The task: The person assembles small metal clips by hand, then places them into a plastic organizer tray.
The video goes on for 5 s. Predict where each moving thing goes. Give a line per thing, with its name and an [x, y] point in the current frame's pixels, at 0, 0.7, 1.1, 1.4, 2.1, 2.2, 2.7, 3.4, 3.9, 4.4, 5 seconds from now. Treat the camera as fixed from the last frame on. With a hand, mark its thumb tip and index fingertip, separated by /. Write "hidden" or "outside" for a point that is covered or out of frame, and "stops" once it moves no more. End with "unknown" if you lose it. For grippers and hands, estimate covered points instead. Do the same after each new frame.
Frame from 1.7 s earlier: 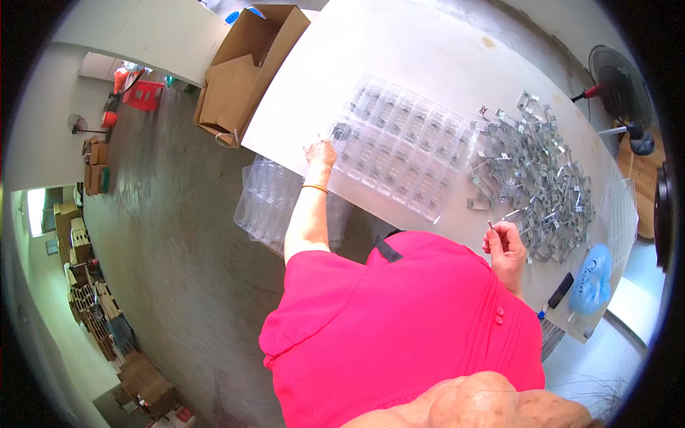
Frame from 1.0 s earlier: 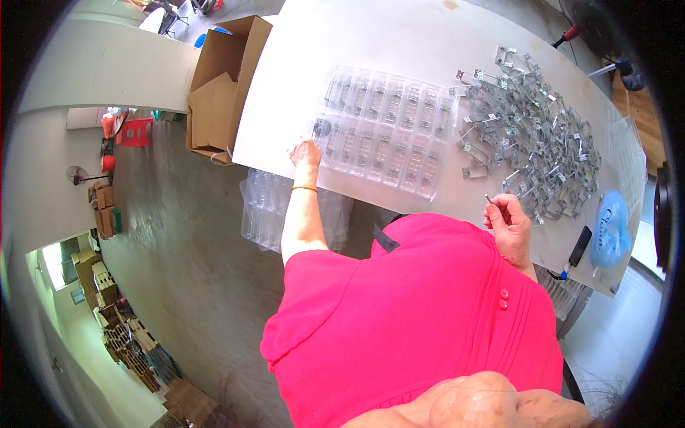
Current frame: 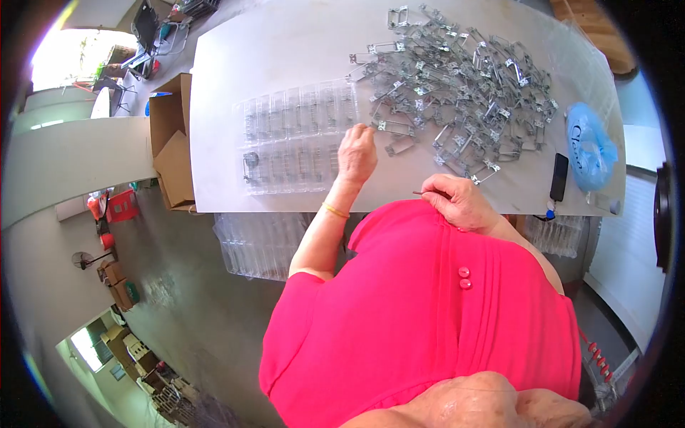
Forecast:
thin metal hand-tool piece: [420, 193] [492, 187] [491, 160] [485, 122] [452, 153] [459, 149] [481, 151] [496, 157] [491, 154] [456, 159] [460, 166]
rectangular metal wire clip: hidden [408, 104] [423, 122] [424, 149] [431, 181] [438, 174] [462, 171] [482, 174] [465, 171] [438, 173] [451, 188]
left hand: [371, 140]/[372, 131] [418, 111]/[408, 110] [422, 113]/[420, 117] [418, 138]/[420, 144] [427, 163]/[429, 179] [429, 162]/[430, 180] [455, 164]/[461, 173] [489, 183]/[486, 183] [451, 162]/[456, 177] [433, 180]/[433, 188] [449, 203]/[453, 196]
right hand: [429, 198]/[430, 194] [501, 190]/[500, 186] [496, 164]/[497, 161] [487, 135]/[488, 133] [456, 161]/[462, 155] [463, 159]/[468, 153] [493, 162]/[495, 159] [504, 163]/[500, 164] [500, 160]/[497, 163] [467, 163]/[464, 165] [468, 167]/[468, 174]

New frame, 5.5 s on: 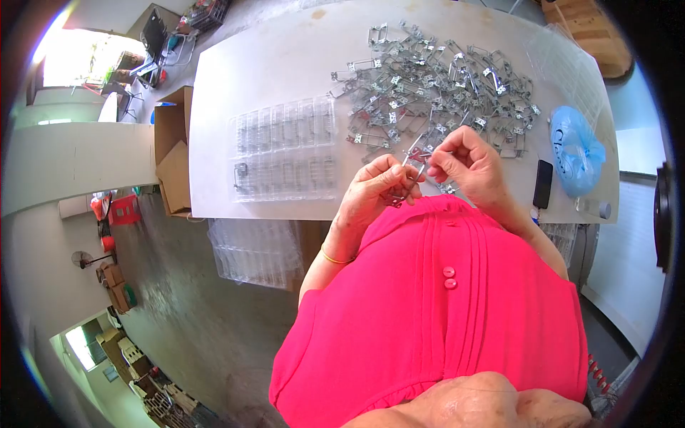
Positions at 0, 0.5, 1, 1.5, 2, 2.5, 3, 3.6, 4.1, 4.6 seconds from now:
thin metal hand-tool piece: [427, 156] [425, 154] [391, 146] [391, 183] [397, 150] [411, 153] [427, 150] [420, 143] [392, 148] [390, 154]
rectangular metal wire clip: [408, 181] [409, 168] [370, 154] [364, 187] [364, 170] [393, 161] [415, 172] [390, 165] [368, 165] [379, 169]
left hand: [399, 167]/[401, 178] [400, 159]/[408, 166] [359, 152]/[374, 156] [341, 167]/[358, 170] [350, 160]/[357, 177] [384, 169]/[391, 176] [413, 182]/[411, 184] [374, 163]/[380, 178] [363, 174]/[371, 177] [368, 179]/[374, 183]
right hand: [440, 153]/[443, 153] [435, 157]/[445, 161] [405, 161]/[409, 162] [397, 187]/[406, 178] [407, 162]/[411, 161] [422, 163]/[428, 163] [435, 159]/[433, 161] [437, 140]/[437, 138] [407, 157]/[410, 159] [400, 152]/[391, 156]

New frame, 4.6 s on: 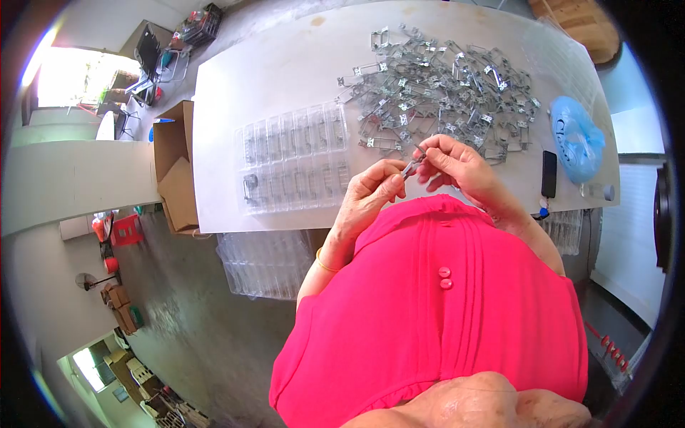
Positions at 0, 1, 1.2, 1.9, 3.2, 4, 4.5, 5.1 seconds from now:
thin metal hand-tool piece: [421, 152] [447, 136] [446, 135] [424, 135] [377, 151] [390, 159] [385, 159] [383, 164]
rectangular metal wire clip: [411, 167] [444, 148] [442, 146] [411, 158] [369, 182] [234, 149] [237, 146] [242, 146]
left hand: [401, 178]/[406, 182] [435, 152]/[441, 155] [434, 157]/[432, 159] [394, 164]/[387, 154] [357, 193]/[359, 188] [238, 158]/[239, 157] [239, 154]/[240, 154] [242, 154]/[244, 152]
right hand: [431, 149]/[421, 154] [459, 137]/[464, 137] [455, 139]/[458, 149] [435, 143]/[434, 142] [387, 152]/[383, 147] [397, 159]/[395, 157] [394, 159]/[393, 159] [389, 163]/[390, 163]

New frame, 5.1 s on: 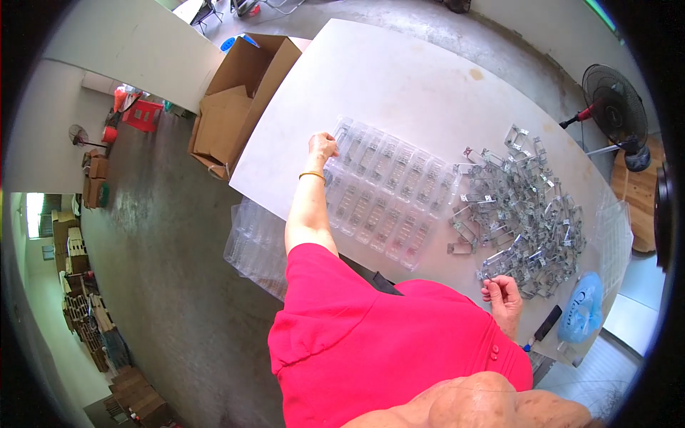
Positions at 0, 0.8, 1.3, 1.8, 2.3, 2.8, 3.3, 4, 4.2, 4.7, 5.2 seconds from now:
thin metal hand-tool piece: [487, 279] [491, 286] [485, 289] [487, 294] [501, 298] [527, 307] [533, 304] [530, 298] [528, 304] [526, 304] [526, 311]
rectangular metal wire clip: [459, 248] [459, 248] [459, 248] [459, 248] [459, 248] [459, 248] [456, 252] [505, 303] [505, 312] [507, 312] [514, 309]
left hand: [334, 143]/[337, 143] [326, 149]/[338, 142] [326, 149]/[337, 140] [327, 147]/[336, 137] [436, 175]/[437, 173] [456, 248]/[454, 239] [453, 262]/[453, 250] [493, 311]/[493, 308] [493, 317]/[495, 315] [506, 308]/[504, 319] [515, 311]/[512, 310]
right hand: [493, 283]/[492, 283] [494, 291]/[493, 291] [491, 295]/[491, 293] [490, 300]/[491, 298] [501, 309]/[499, 307] [526, 317]/[525, 316] [534, 313]/[533, 311] [529, 305]/[533, 302] [526, 309]/[531, 307] [525, 313]/[528, 311] [528, 323]/[528, 322]

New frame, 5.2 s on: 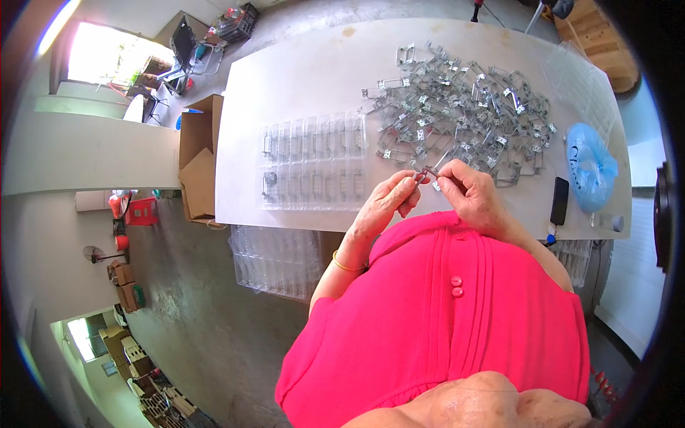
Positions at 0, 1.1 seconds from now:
rectangular metal wire clip: [421, 178] [445, 194]
left hand: [412, 177]/[428, 182] [441, 198]/[442, 190]

